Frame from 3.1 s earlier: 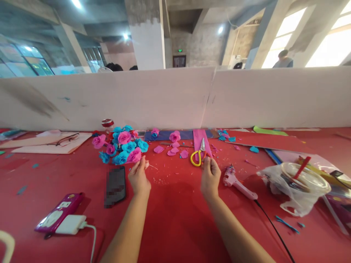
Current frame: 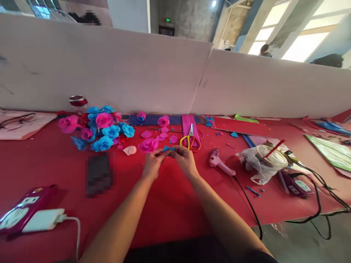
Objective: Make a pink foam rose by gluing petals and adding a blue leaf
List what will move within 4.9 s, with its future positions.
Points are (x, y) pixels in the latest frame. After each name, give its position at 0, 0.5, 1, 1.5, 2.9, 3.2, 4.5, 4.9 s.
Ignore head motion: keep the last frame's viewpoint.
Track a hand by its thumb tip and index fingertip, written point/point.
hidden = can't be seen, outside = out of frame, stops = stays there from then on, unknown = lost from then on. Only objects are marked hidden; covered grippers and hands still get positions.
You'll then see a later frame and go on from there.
pink foam rose on a stem: (149, 145) (148, 144) (146, 145) (153, 143) (149, 138) (147, 139) (159, 147) (157, 143)
left hand: (170, 151)/(170, 152) (169, 151)/(167, 153) (166, 150)/(165, 148) (171, 153)/(167, 149) (161, 146)/(159, 145) (158, 145)/(158, 144) (163, 154)/(163, 153) (168, 150)/(167, 147)
right hand: (169, 152)/(169, 151) (177, 147)/(175, 150) (175, 149)/(174, 149) (179, 147)/(178, 146) (172, 154)/(170, 154) (169, 154)/(168, 155) (170, 152)/(168, 155) (174, 151)/(171, 151)

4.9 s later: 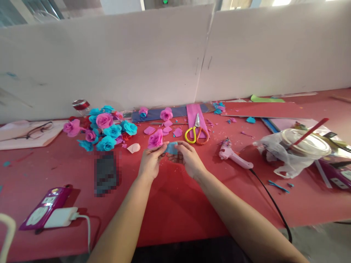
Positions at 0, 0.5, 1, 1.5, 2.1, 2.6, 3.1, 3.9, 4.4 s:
pink foam rose on a stem: (156, 139) (157, 136) (160, 132) (158, 134) (156, 135) (160, 135) (160, 137) (127, 133) (143, 133)
blue foam leaf: (171, 148) (168, 143) (161, 145) (163, 142) (157, 146) (157, 147) (157, 148) (131, 142) (142, 140)
left hand: (168, 145)/(167, 142) (162, 144)/(158, 143) (168, 147)/(167, 142) (167, 145)/(166, 142) (163, 144)/(164, 146) (165, 145)/(165, 149) (166, 147)/(164, 148) (136, 140)/(132, 144) (149, 141)/(146, 143)
right hand: (175, 146)/(172, 146) (168, 151)/(169, 154) (169, 150)/(168, 151) (167, 150)/(166, 153) (166, 151)/(165, 154) (167, 153)/(164, 156) (169, 154)/(164, 155) (178, 148)/(179, 152) (173, 152)/(170, 152)

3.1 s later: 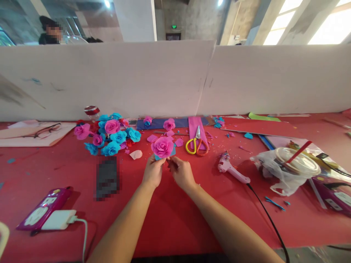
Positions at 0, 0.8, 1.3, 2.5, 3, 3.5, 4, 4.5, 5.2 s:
pink foam rose on a stem: (163, 146) (133, 140) (148, 141) (168, 142) (168, 140) (165, 141) (166, 140) stops
blue foam leaf: (160, 156) (136, 149) (147, 148) (167, 152) (167, 152) (165, 151) (166, 150) (170, 151) (170, 152)
pink hot glue gun: (230, 167) (230, 167) (230, 167) (230, 167) (230, 167) (228, 167) (214, 164) (194, 160) (193, 156)
left hand: (168, 156)/(166, 157) (141, 147)/(136, 150) (153, 149)/(150, 151) (171, 156)/(168, 155) (170, 156)/(168, 157) (167, 154)/(168, 156) (169, 155)/(170, 157) (171, 160)/(170, 159) (171, 159)/(171, 159)
right hand: (171, 163)/(165, 163) (179, 158)/(179, 161) (175, 161)/(171, 161) (175, 157)/(175, 162) (173, 157)/(172, 163) (240, 180)/(236, 172) (210, 173)/(209, 169) (190, 170)/(188, 166) (190, 165)/(191, 167)

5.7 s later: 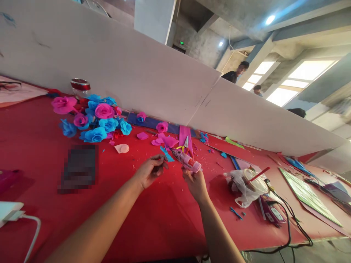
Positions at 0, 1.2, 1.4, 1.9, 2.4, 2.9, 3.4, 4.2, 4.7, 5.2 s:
pink foam rose on a stem: (166, 141) (167, 141) (168, 140) (167, 140) (167, 141) (168, 141) (168, 140) (160, 135) (163, 138) (166, 141)
blue foam leaf: (167, 154) (167, 154) (167, 154) (167, 154) (165, 153) (167, 155) (167, 155) (160, 148) (161, 152) (162, 153)
pink hot glue gun: (188, 161) (188, 162) (188, 162) (188, 163) (188, 163) (189, 164) (189, 164) (207, 179) stops
right hand: (182, 168)/(179, 166) (182, 169)/(179, 166) (182, 169)/(180, 166) (182, 170)/(180, 170) (182, 170)/(179, 166) (183, 169)/(179, 166) (183, 169)/(180, 164) (173, 164)/(170, 160) (162, 165)/(161, 162) (159, 166)/(156, 165)

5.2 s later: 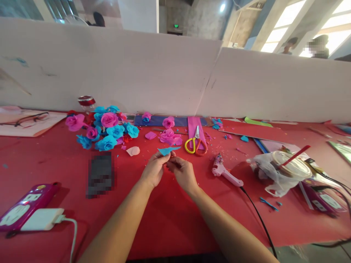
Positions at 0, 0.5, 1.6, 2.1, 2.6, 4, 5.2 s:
pink foam rose on a stem: (170, 137) (167, 141) (166, 139) (175, 145) stops
blue foam leaf: (168, 150) (167, 149) (170, 147) (180, 154) (177, 156) (171, 152) (172, 154)
left hand: (172, 153)/(173, 154) (169, 151)/(169, 153) (171, 153)/(170, 152) (180, 159)/(180, 156) (179, 159)/(180, 156) (178, 158)/(177, 156) (178, 159)/(176, 157)
right hand: (168, 164)/(165, 163) (168, 166)/(164, 166) (171, 163)/(168, 164) (176, 158)/(174, 160) (177, 157)/(175, 158) (178, 158)/(175, 155) (177, 158)/(177, 155)

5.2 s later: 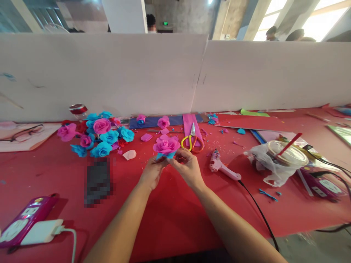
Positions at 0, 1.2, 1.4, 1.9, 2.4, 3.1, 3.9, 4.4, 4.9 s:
pink foam rose on a stem: (166, 145) (163, 145) (163, 145) (159, 146) (157, 147) (165, 157) (162, 147) (136, 141) (129, 139)
blue foam leaf: (166, 155) (162, 154) (162, 155) (161, 155) (159, 155) (161, 156) (163, 158) (138, 149) (133, 145)
left hand: (172, 159)/(170, 158) (167, 156)/(167, 153) (168, 156)/(168, 153) (166, 156)/(164, 153) (167, 154)/(163, 153) (169, 159)/(166, 157) (167, 157)/(165, 155) (141, 147)/(139, 147) (135, 145)/(135, 147)
right hand: (170, 158)/(171, 156) (167, 161)/(165, 162) (168, 162)/(165, 161) (168, 162)/(163, 161) (167, 161)/(164, 160) (170, 164)/(168, 166) (168, 162)/(164, 162) (192, 144)/(191, 141) unknown

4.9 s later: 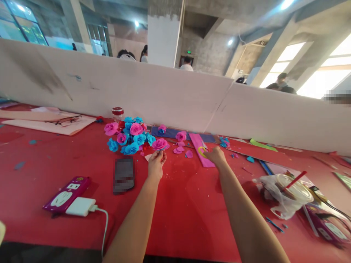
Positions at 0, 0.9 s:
pink foam rose on a stem: (160, 145) (166, 170)
blue foam leaf: (162, 150) (175, 163)
left hand: (164, 151)/(162, 152) (180, 171)/(175, 170)

